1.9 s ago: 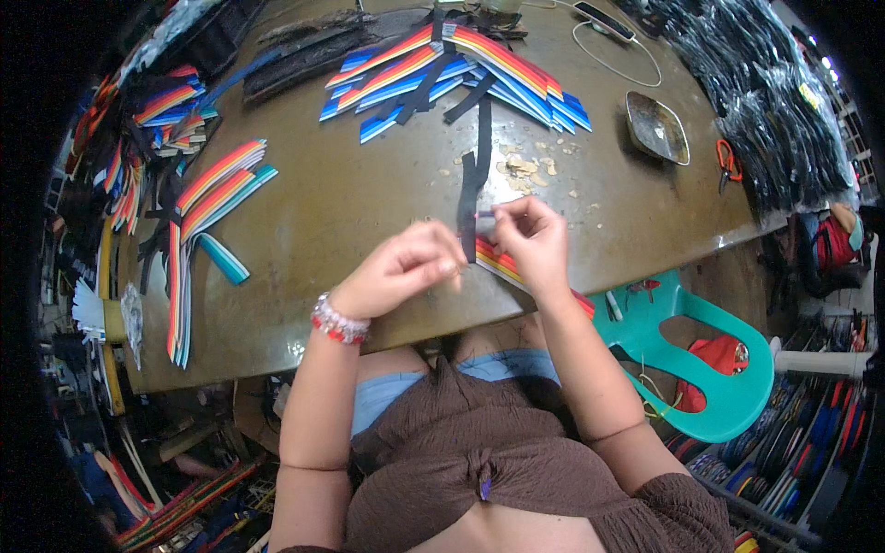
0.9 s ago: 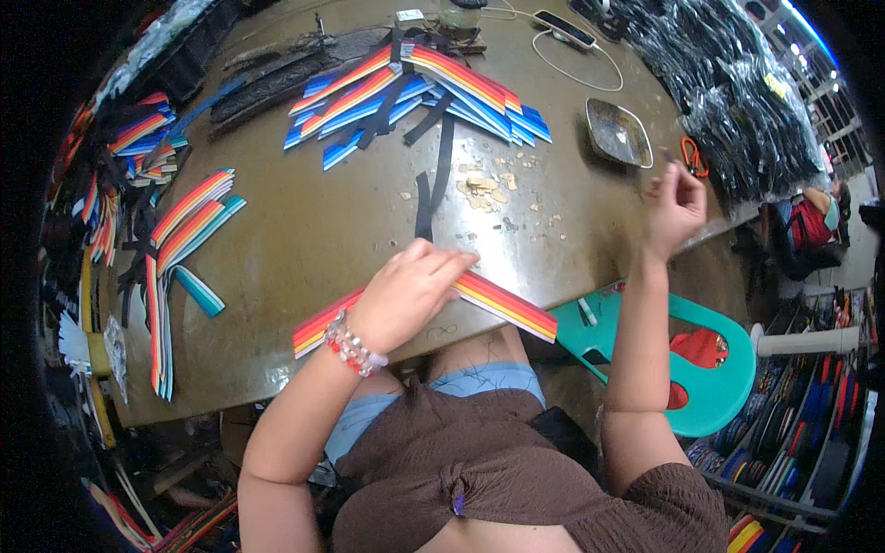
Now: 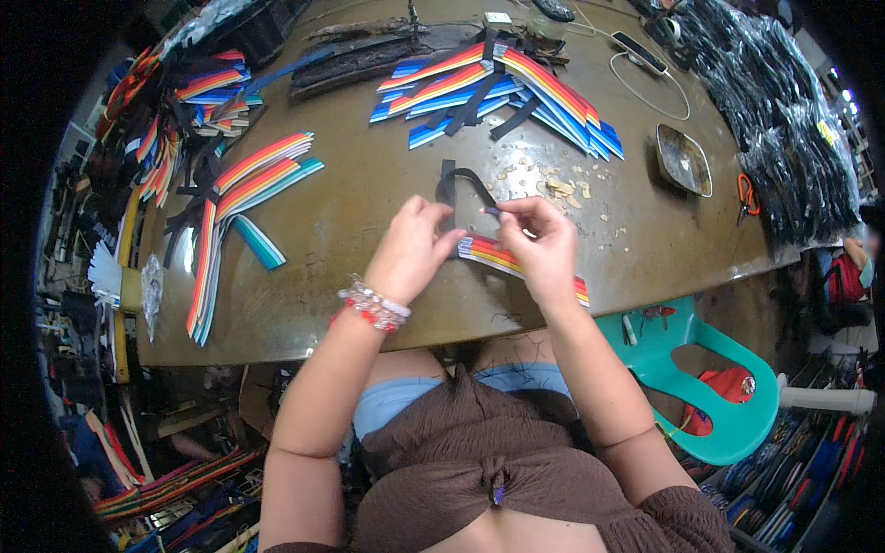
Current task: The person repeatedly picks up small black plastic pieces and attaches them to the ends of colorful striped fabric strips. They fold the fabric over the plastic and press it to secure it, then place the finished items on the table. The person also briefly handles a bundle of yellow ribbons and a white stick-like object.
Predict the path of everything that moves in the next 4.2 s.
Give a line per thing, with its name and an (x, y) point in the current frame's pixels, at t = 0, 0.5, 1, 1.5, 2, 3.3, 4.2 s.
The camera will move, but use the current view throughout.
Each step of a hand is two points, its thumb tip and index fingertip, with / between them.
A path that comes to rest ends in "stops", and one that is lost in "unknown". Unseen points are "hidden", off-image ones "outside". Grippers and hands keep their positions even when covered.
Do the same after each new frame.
small dark stick with a glowing tip: (494, 212) (461, 230) (493, 225) (478, 240) (507, 245) (707, 182) (493, 223)
rainbow striped V-strap with black webbing: (449, 245) (455, 249) (450, 246) (451, 246) (450, 252) (211, 193) (211, 193)
rainbow striped V-strap with black webbing: (489, 50) (489, 50) (489, 50) (489, 50) (489, 50) (483, 249) (481, 253)
left hand: (451, 229)/(446, 218) (449, 220)/(440, 222) (452, 263)/(447, 255) (441, 262)/(439, 255) (453, 269)/(430, 247) (472, 259)/(471, 243) (449, 227)/(448, 216)
right hand: (503, 216)/(502, 210) (473, 234)/(477, 228) (498, 225)/(496, 225) (483, 247)/(485, 242) (514, 265)/(506, 258) (700, 187)/(700, 184) (501, 225)/(502, 223)

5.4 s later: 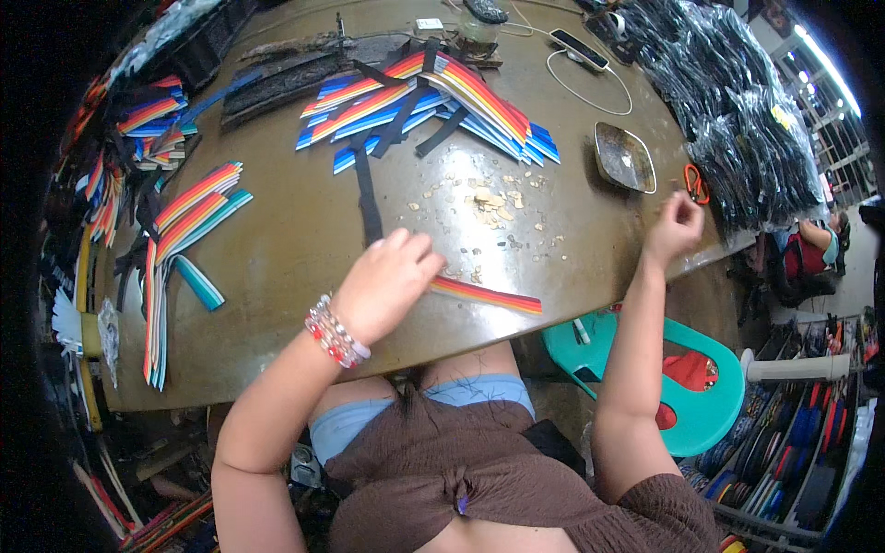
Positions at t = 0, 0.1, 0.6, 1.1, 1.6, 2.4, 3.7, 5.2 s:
small dark stick with a glowing tip: (679, 195) (661, 195) (451, 232) (401, 263) (414, 250) (410, 256) (420, 243) hidden
rainbow striped V-strap with black webbing: (383, 271) (393, 233) (375, 287) (385, 291) (364, 302) (364, 302) (375, 297) (152, 236)
rainbow striped V-strap with black webbing: (430, 59) (430, 59) (430, 59) (430, 59) (430, 59) (430, 59) (430, 59) (431, 40)
left hand: (424, 281)/(432, 266) (389, 249)/(396, 229) (351, 276)/(358, 268) (380, 261)/(369, 264) (343, 318)/(347, 304) (300, 357)/(285, 299) (383, 313)/(377, 305) (160, 256)/(152, 238)
right hand: (668, 188)/(667, 188) (659, 192)/(660, 195) (464, 238)/(464, 231) (412, 264)/(417, 261) (421, 253)/(420, 252) (418, 257)/(419, 258) (426, 247)/(423, 248) (454, 60)/(455, 57)

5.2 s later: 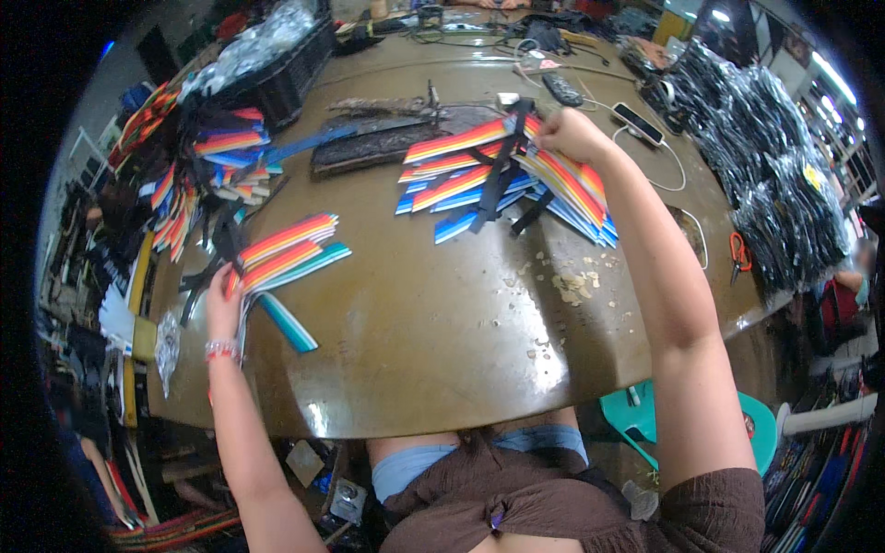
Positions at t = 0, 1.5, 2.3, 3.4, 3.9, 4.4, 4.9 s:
small dark stick with a glowing tip: hidden (500, 330) (500, 355) (572, 318) (709, 261) (529, 328) (486, 335)
rainbow striped V-strap with black webbing: (235, 267) (252, 281) stops
rainbow striped V-strap with black webbing: (523, 124) (501, 351) (504, 357) (507, 357) (527, 307) (480, 359) (476, 352)
left hand: (237, 285)/(228, 266) (488, 329)/(482, 328) (482, 357)/(478, 351) (490, 372)/(487, 362) (497, 328)/(500, 320) (458, 351)/(466, 342) (472, 326)/(463, 327)
right hand: (541, 144)/(540, 139) (511, 335)/(512, 329) (508, 364)/(509, 356) (580, 325)/(576, 320) (701, 268)/(702, 269) (527, 336)/(529, 328) (496, 341)/(498, 334)

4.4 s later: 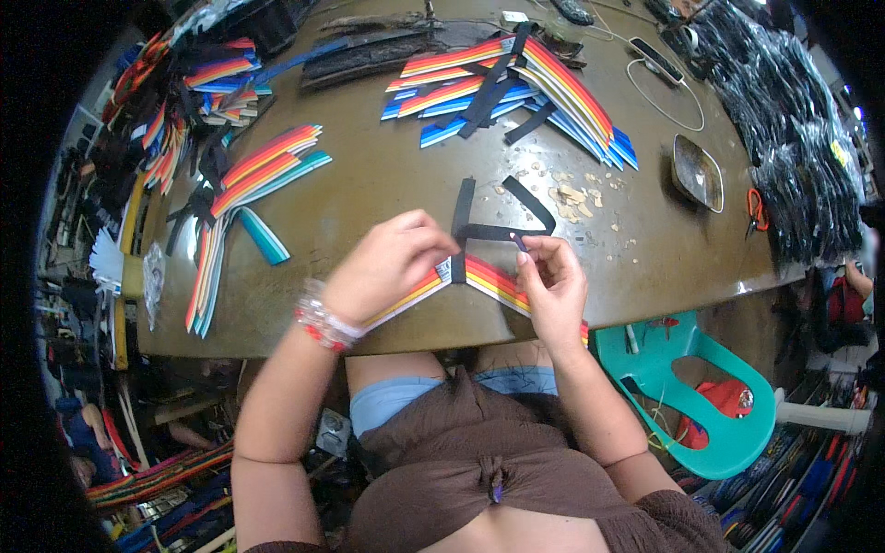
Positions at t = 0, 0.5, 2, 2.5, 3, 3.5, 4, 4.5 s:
small dark stick with a glowing tip: (519, 242) (471, 248) (716, 205) (584, 218) (497, 245) (507, 232) (512, 251) (495, 272)
rainbow striped V-strap with black webbing: (458, 270) (458, 264) (292, 168) stops
rainbow striped V-strap with black webbing: (519, 44) (519, 44) (339, 187) (486, 269) stops
left hand: (436, 262)/(446, 253) (456, 237)/(446, 238) (338, 221)/(330, 203) (482, 265)/(479, 241) (473, 238)/(464, 235) (422, 227)/(418, 231) (472, 279)/(468, 266) (473, 277)/(468, 270)
right hand: (516, 251)/(519, 242) (482, 255)/(485, 248) (725, 207)/(727, 204) (593, 226)/(591, 219) (503, 250)/(506, 246) (515, 236)/(512, 233) (520, 256)/(518, 252) (507, 274)/(510, 266)

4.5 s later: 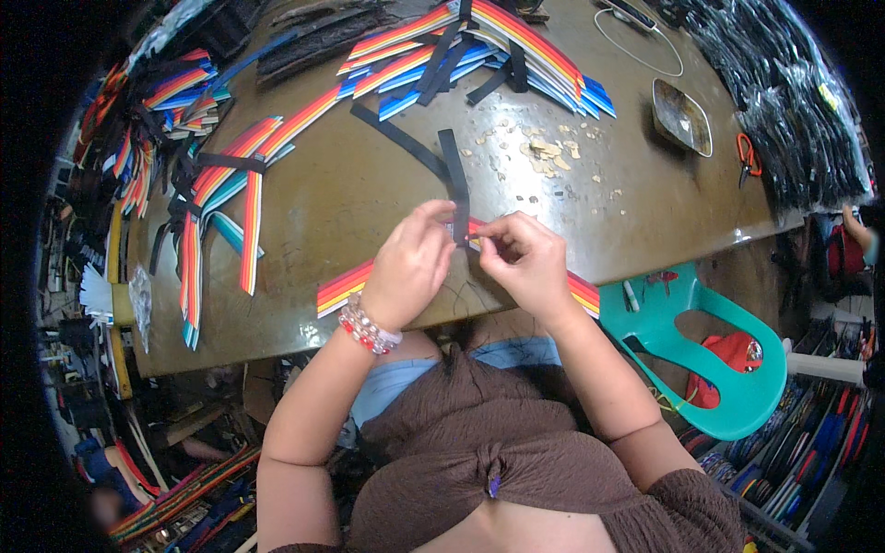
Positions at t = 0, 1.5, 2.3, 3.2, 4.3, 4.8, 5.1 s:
small dark stick with a glowing tip: (472, 239) (705, 134) (455, 201) (494, 279) outside (680, 90) (703, 154)
rainbow striped V-strap with black webbing: (256, 165) (256, 165) (256, 165) (256, 165) (270, 168) (425, 227) (445, 218)
rainbow striped V-strap with black webbing: (460, 234) (432, 236) (431, 238) (451, 297) outside (478, 15) (478, 15)
left hand: (449, 247)/(443, 241) (392, 245)/(411, 248) (440, 228)/(435, 230) (454, 295)/(431, 279) (269, 203)/(252, 189) (387, 262)/(387, 239) (423, 244)/(422, 222)
right hand: (485, 240)/(487, 231) (697, 147)/(699, 145) (468, 206)/(466, 198) (504, 275)/(494, 271) outside (685, 92)/(679, 89) (713, 158)/(713, 157)

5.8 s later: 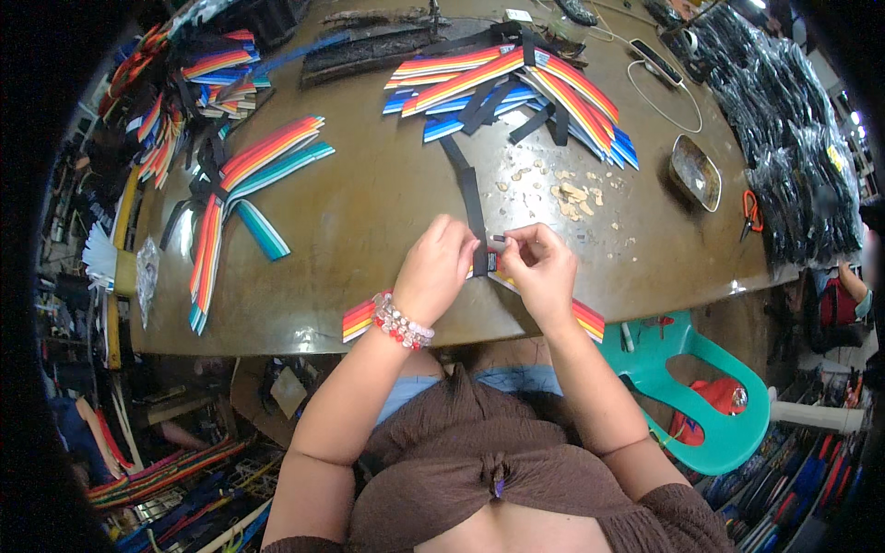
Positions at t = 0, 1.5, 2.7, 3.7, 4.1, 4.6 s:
small dark stick with a glowing tip: (499, 239) (707, 203) (695, 240) (511, 246) (494, 283) (532, 268)
rainbow striped V-strap with black webbing: (480, 263) (475, 263) (516, 233) (480, 278) stops
left hand: (473, 246)/(466, 240) (461, 283)/(463, 270) (467, 247)/(477, 235) (488, 274)/(480, 262) (474, 285)/(470, 276) (478, 292)/(454, 266)
right hand: (503, 240)/(505, 238) (700, 212)/(700, 208) (693, 264)/(692, 244) (517, 250)/(515, 247) (504, 289)/(507, 282) (539, 275)/(534, 266)

